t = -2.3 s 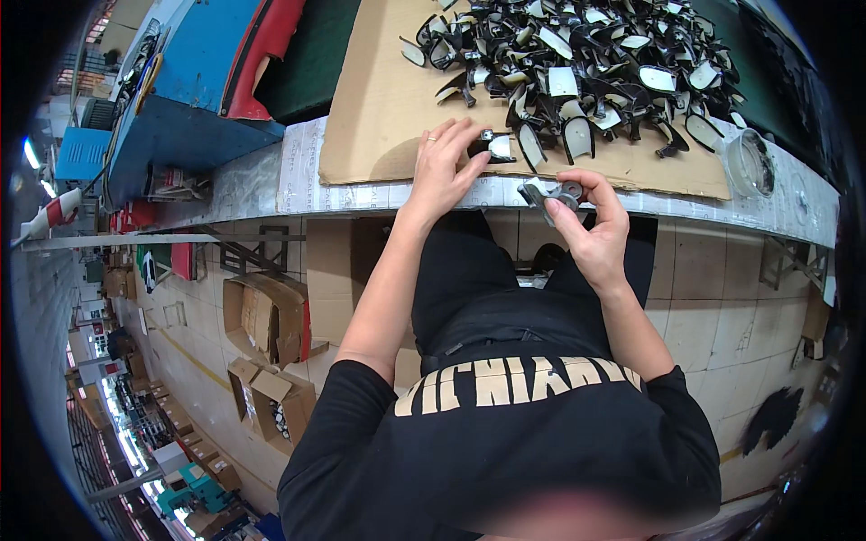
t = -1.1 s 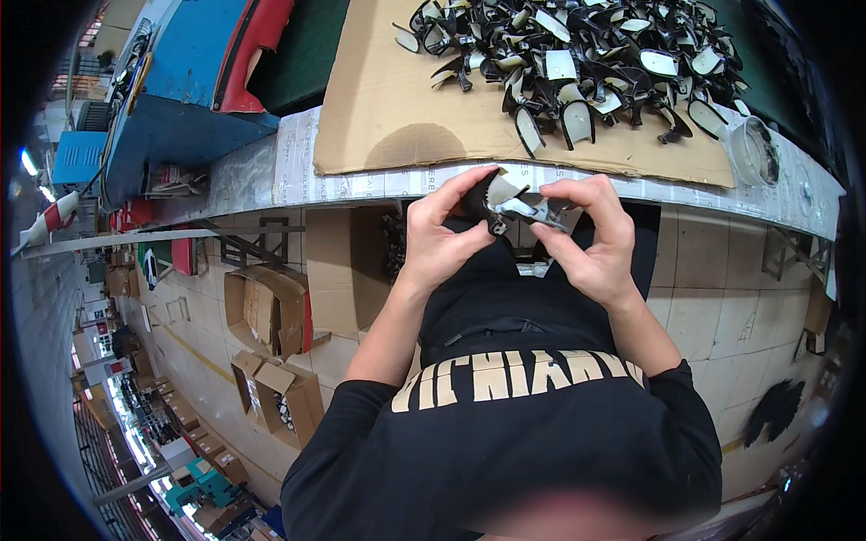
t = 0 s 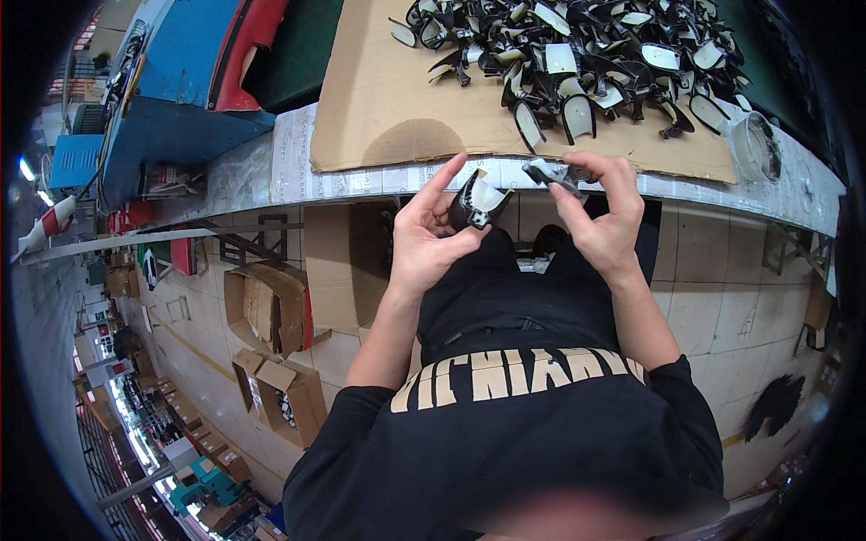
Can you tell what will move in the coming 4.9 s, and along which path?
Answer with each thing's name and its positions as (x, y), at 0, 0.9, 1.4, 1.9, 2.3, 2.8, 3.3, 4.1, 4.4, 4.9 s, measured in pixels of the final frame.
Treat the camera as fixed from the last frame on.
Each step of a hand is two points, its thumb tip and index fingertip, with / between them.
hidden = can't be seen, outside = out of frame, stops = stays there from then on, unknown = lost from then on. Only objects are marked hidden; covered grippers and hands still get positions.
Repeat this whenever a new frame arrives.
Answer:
small gray metal tool: (555, 176) (587, 192) (570, 196) (555, 193) (538, 194) (535, 200) (536, 229) (542, 202) (552, 192) (579, 164)
black and white shoe heel: (528, 123) (531, 126) (529, 211) (509, 183) (497, 196) (499, 196) (499, 192) (496, 198) (493, 196) hidden
left hand: (482, 233)/(460, 160) (534, 116)/(517, 112) (516, 218)/(509, 166) (510, 211)/(498, 165) (511, 213)/(492, 165) (514, 221)/(489, 172) (505, 218)/(487, 167) (502, 228)/(487, 174) (497, 225)/(483, 171) (365, 247)/(361, 208)
right hand: (560, 191)/(569, 163) (589, 203)/(602, 177) (584, 192)/(565, 168) (556, 200)/(564, 169) (544, 210)/(561, 179) (541, 215)/(555, 188) (544, 242)/(556, 208) (549, 215)/(561, 189) (556, 205)/(567, 180) (579, 178)/(593, 152)

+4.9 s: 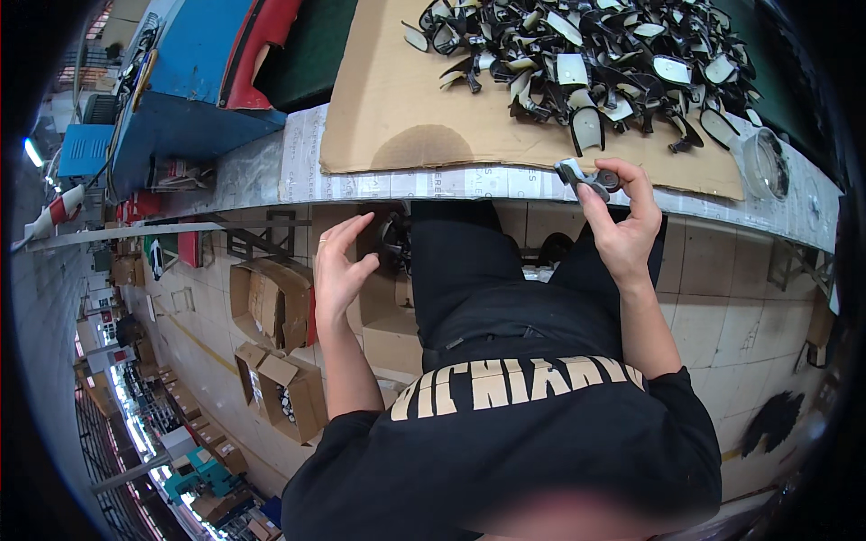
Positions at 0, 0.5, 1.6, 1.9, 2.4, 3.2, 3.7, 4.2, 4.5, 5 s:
small gray metal tool: (585, 177) (575, 204) (538, 212) (544, 243) (558, 191) (580, 182) (590, 177) (590, 177) (562, 184) (572, 183)
black and white shoe heel: (461, 73) (470, 53) (499, 202) (500, 195) (513, 213) (452, 207) hidden hidden hidden hidden
black and white shoe heel: hidden hidden hidden hidden hidden hidden hidden (479, 111) (465, 133) (472, 92)
black and white shoe heel: hidden hidden hidden hidden hidden hidden hidden (500, 124) (492, 148) (510, 119)
left hand: (370, 251)/(367, 213) (477, 60)/(467, 40) (485, 214)/(495, 189) (479, 206)/(487, 181) (486, 225)/(493, 201) (418, 215)/(424, 196) (456, 159)/(451, 140) (465, 119)/(466, 117) (442, 138)/(448, 131) (455, 101)/(460, 91)
right hand: (584, 191)/(598, 165) (575, 217)/(590, 192) (547, 224)/(561, 199) (549, 250)/(562, 214) (561, 211)/(578, 183) (581, 196)/(597, 170) (596, 175)/(600, 156) (592, 176)/(593, 158) (568, 184)/(573, 161) (574, 187)/(582, 162)

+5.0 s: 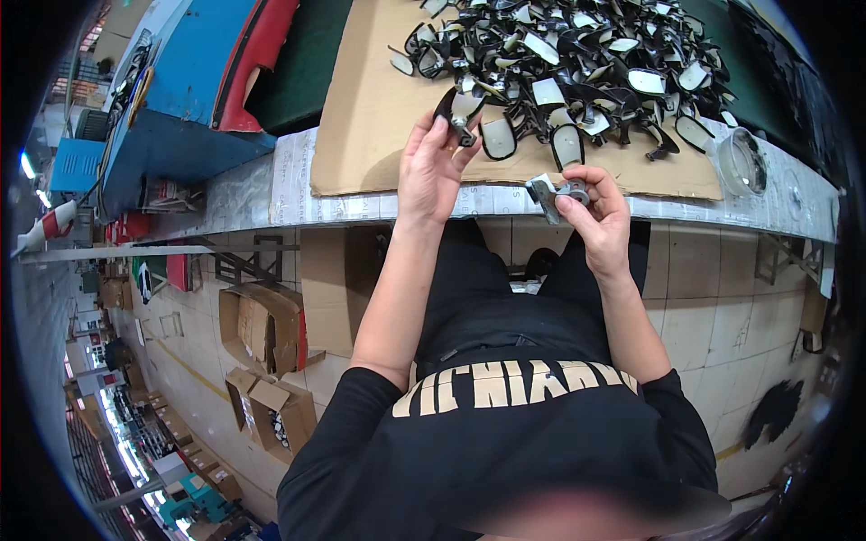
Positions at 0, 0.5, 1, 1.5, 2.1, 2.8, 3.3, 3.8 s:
small gray metal tool: (556, 196) (524, 198) (536, 208) (555, 192) (561, 187) (567, 182) (613, 160) (606, 162)
black and white shoe heel: (460, 112) (491, 190) (497, 195) (503, 206) (481, 203) (378, 231) hidden hidden
black and white shoe heel: (498, 138) (498, 138) (498, 138) (498, 138) (498, 138) (498, 138) (495, 126) (492, 116)
left hand: (444, 122)/(449, 112) (470, 195)/(476, 171) (471, 201)/(477, 179) (473, 215)/(478, 191) (448, 210)/(458, 188) (355, 217)/(360, 208) (515, 149)/(502, 122) (500, 126)/(481, 113)
right hand: (558, 200)/(565, 175) (531, 212)/(543, 185) (545, 226)/(558, 193) (556, 209)/(572, 182) (562, 199)/(577, 174) (572, 188)/(580, 163) (627, 156)/(618, 139) (616, 158)/(611, 142)

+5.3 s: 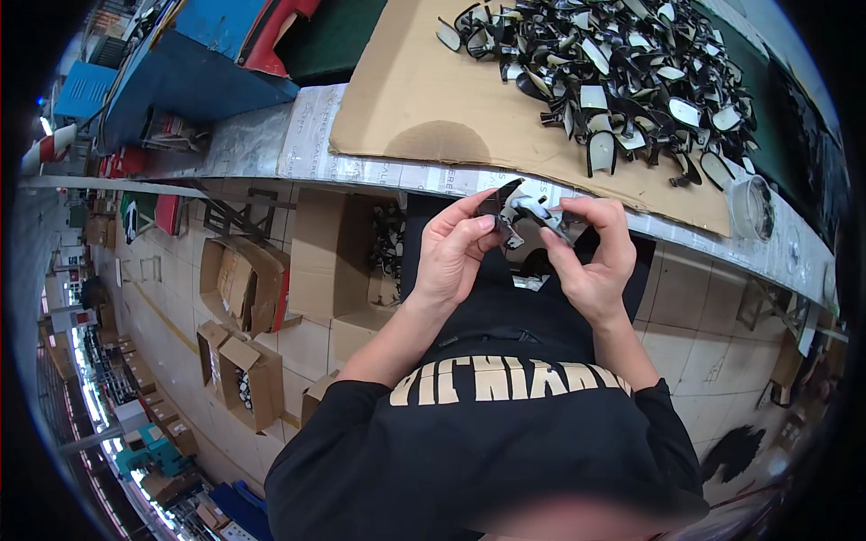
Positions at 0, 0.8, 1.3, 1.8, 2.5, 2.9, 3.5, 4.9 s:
small gray metal tool: (543, 218) (538, 226) (561, 218) (581, 191) (640, 181) (640, 185) (607, 198) (570, 212)
black and white shoe heel: (601, 151) (601, 151) (601, 151) (601, 151) (601, 151) (601, 143) (539, 156) (524, 195)
left hand: (484, 219)/(494, 188) (490, 228)/(500, 198) (486, 222)/(494, 194) (468, 208)/(480, 185) (481, 164)/(487, 139) (576, 144)/(596, 136) (513, 155)/(521, 140) (502, 200)/(511, 176)
right hand: (548, 232)/(567, 204) (545, 243)/(559, 214) (562, 231)/(580, 205) (583, 203)/(599, 182) (651, 182)/(648, 168) (651, 185)/(649, 171) (613, 204)/(622, 179) (574, 227)/(593, 201)

